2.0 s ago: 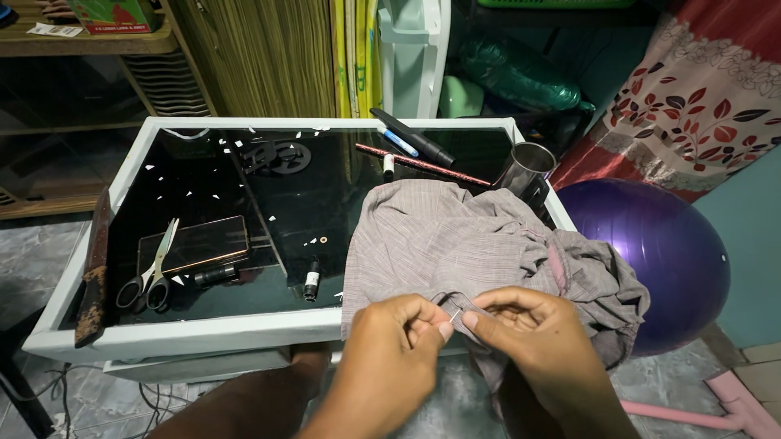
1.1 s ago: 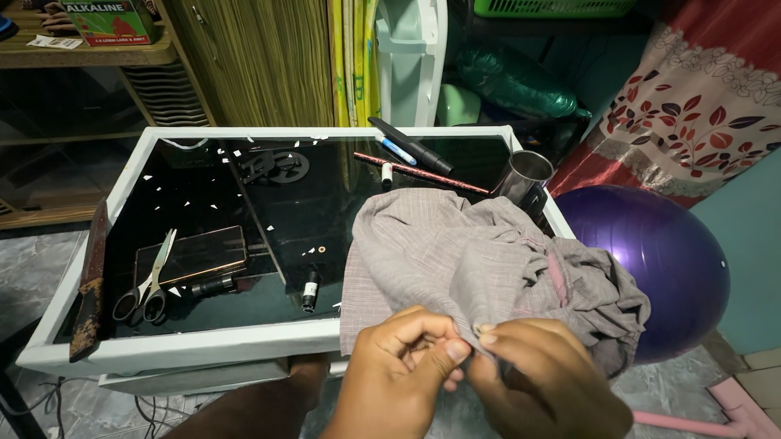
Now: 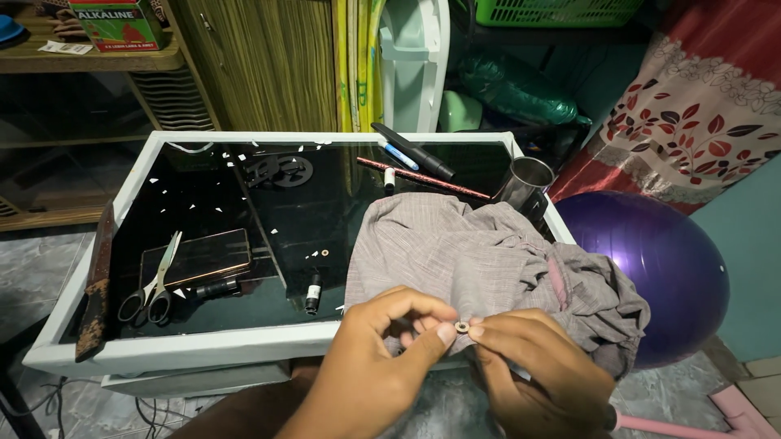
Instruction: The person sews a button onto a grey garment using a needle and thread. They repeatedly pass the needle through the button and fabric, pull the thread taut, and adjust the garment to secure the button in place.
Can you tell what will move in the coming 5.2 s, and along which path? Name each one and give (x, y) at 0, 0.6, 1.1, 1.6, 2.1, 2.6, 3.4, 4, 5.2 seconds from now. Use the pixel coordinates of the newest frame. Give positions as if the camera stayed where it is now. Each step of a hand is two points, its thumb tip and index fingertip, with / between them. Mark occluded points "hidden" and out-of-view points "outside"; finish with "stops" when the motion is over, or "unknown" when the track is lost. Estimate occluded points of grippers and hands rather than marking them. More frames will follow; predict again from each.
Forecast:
sewing needle with thread: (455, 329) (447, 349) (444, 320) (219, 219) (132, 242) (56, 253) (177, 249) (270, 246) (444, 305)
small round button: (463, 327) (452, 344) (449, 328) (474, 289) (491, 305) (506, 301) (504, 300) (474, 321) (449, 314)
left hand: (451, 332)/(455, 331) (441, 352)/(439, 356) (436, 301)/(442, 311) (219, 225)/(228, 229) (133, 241)/(136, 246) (55, 258)/(58, 262) outside (252, 256)/(265, 249) (433, 299)/(438, 296)
right hand: (476, 335)/(477, 324) (456, 344)/(465, 336) (465, 335)/(467, 324) (503, 313)/(489, 283) (505, 305)/(499, 278) (494, 313)/(513, 284) (503, 316)/(514, 284) (462, 340)/(466, 298) (447, 336)/(453, 290)

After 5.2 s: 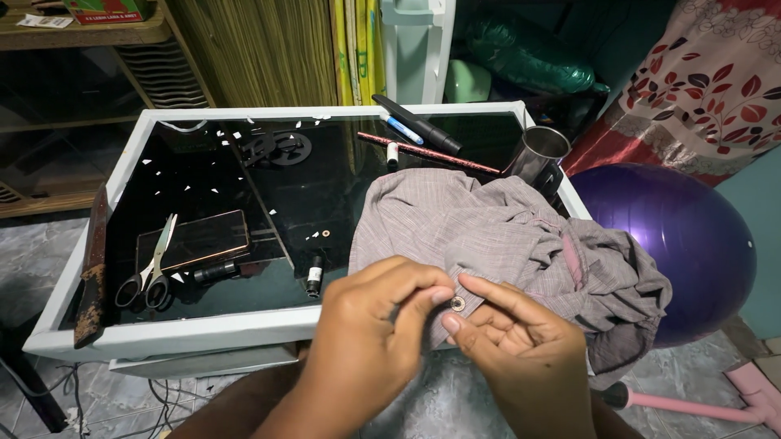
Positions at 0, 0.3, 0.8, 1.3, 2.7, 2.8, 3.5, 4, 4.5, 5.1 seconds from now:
sewing needle with thread: (453, 296) (452, 298) (457, 300) hidden (460, 320) (462, 316) (455, 290) (459, 291) (463, 297) (242, 215)
left hand: (440, 290)/(445, 286) (437, 292)/(447, 287) (444, 301)/(449, 288) (443, 327)/(455, 308) (414, 300)/(407, 276) (415, 289)/(395, 281) (450, 314)/(444, 318) (433, 307)/(421, 308) (452, 301)/(451, 300) (245, 221)/(247, 219)
right hand: (455, 327)/(462, 278) (454, 328)/(463, 277) (450, 327)/(460, 276) (453, 331)/(457, 285) (472, 322)/(466, 309) (471, 314)/(472, 298) (467, 314)/(470, 301) (471, 308)/(478, 296) (474, 304)/(461, 309) (450, 335)/(448, 318)

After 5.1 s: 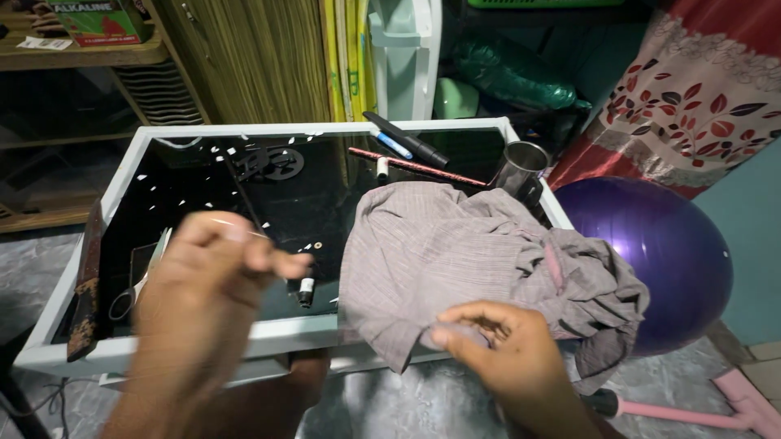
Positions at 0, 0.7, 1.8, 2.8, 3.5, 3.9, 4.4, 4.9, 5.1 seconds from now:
sewing needle with thread: (242, 228) (47, 249) hidden hidden hidden hidden hidden hidden (407, 322)
small round button: hidden (454, 350) (470, 338) (507, 302) (492, 294) (492, 302) (475, 300) hidden hidden
left hand: (244, 233)/(246, 232) (38, 244)/(32, 245) (3, 279)/(29, 300) (96, 299)/(112, 300) (361, 368)/(368, 369) (379, 380)/(387, 378) (438, 415)/(465, 402) (389, 305)/(382, 307) (397, 321)/(409, 315)
right hand: (442, 342)/(440, 325) (460, 368)/(470, 364) (475, 352)/(483, 352) (515, 320)/(522, 319) (494, 310)/(502, 305) (498, 314)/(507, 317) (481, 314)/(487, 302) (480, 330)/(467, 311) (486, 318)/(470, 302)

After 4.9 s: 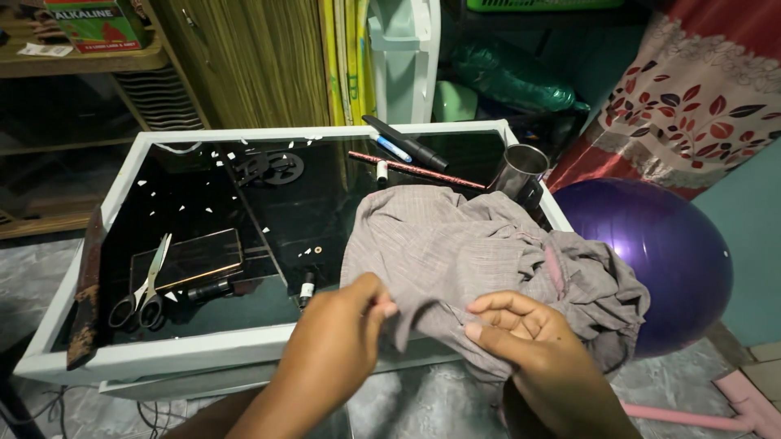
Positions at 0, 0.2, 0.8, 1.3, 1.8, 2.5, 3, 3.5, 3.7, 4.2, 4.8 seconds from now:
sewing needle with thread: hidden (404, 325) (454, 332) (457, 321) (457, 318) (457, 338) (463, 338) (468, 346) stops
small round button: hidden hidden hidden hidden hidden (468, 320) (476, 322) (484, 334) (486, 334) (486, 333) (480, 325)
left hand: (387, 308)/(379, 310) (395, 324)/(406, 318) (455, 336)/(455, 333) (451, 333)/(448, 334) (453, 332)/(451, 335) (450, 340)/(450, 348) (453, 340)/(451, 345) (457, 345)/(455, 348) (458, 344)/(456, 349) (454, 349)/(455, 353) (452, 340)/(453, 345)
right hand: (476, 332)/(464, 314) (482, 320)/(466, 304) (480, 319)/(463, 307) (479, 319)/(463, 309) (479, 322)/(467, 307) (476, 341)/(479, 328) (483, 348)/(489, 332) (486, 361)/(495, 346) (485, 361)/(495, 349) (486, 360)/(494, 347) (482, 345)/(495, 333)

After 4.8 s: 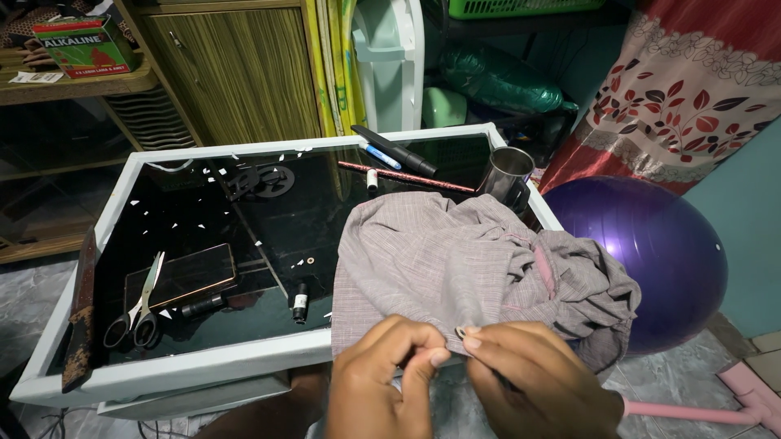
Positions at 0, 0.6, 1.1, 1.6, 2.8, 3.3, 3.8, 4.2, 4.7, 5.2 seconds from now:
grey shirt: (480, 274) (478, 275) (476, 273) (476, 275) (478, 274) (480, 277) (481, 274) (479, 277) (462, 286) (465, 290)
sewing needle with thread: (450, 350) (441, 346) (446, 349) (449, 351) (452, 353) (450, 359) (447, 357) (447, 336) (442, 346) (330, 253)
small round button: (461, 332) (449, 325) (452, 329) (458, 332) (462, 336) (455, 352) (450, 348) (447, 340) (443, 328) (440, 318)
left hand: (434, 349)/(435, 353) (432, 348)/(433, 349) (438, 355)/(433, 352) (437, 356)/(435, 364) (440, 358)/(438, 359) (445, 358)/(447, 364) (449, 356)/(429, 338) (433, 344)/(448, 338) (433, 344)/(432, 348) (350, 253)/(357, 255)
right hand: (464, 351)/(475, 340) (466, 351)/(468, 333) (462, 357)/(468, 342) (461, 354)/(475, 344) (463, 349)/(481, 341) (469, 382)/(466, 370) (471, 375)/(469, 363) (468, 360)/(474, 351) (470, 357)/(458, 338) (462, 332)/(461, 309)

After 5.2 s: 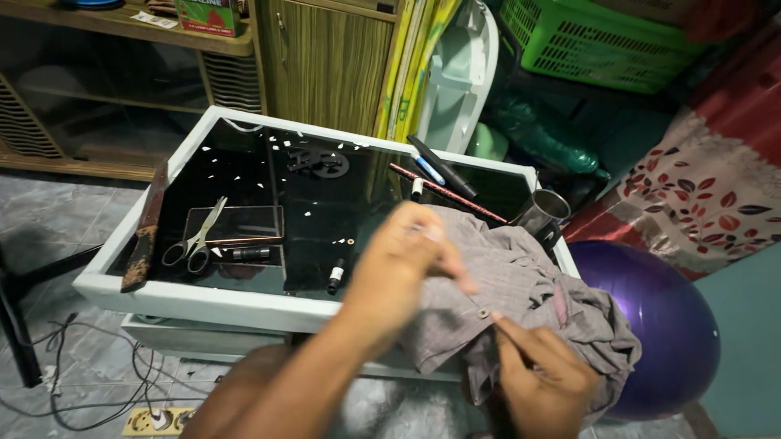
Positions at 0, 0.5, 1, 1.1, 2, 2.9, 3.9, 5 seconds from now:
grey shirt: (512, 295) (492, 292) (516, 297) (512, 297) (510, 288) stops
sewing needle with thread: (421, 228) (354, 242) (393, 265) (399, 269) (492, 324) (413, 239) (502, 344) (496, 343)
small round button: (483, 313) (557, 298) (557, 310) (549, 310) (496, 332) (510, 330) (509, 327) (503, 330)
left hand: (438, 232)/(443, 235) (352, 266)/(341, 258) (225, 196)/(227, 214) (228, 203)/(234, 214) (482, 325)/(482, 323) (406, 248)/(416, 236) (497, 347)/(505, 345) (493, 347)/(496, 354)
right hand: (501, 331)/(506, 310) (542, 327)/(571, 298) (539, 323)/(562, 299) (533, 328)/(552, 303) (479, 352)/(505, 302) (496, 342)/(516, 294) (501, 348)/(522, 304) (491, 352)/(515, 303)

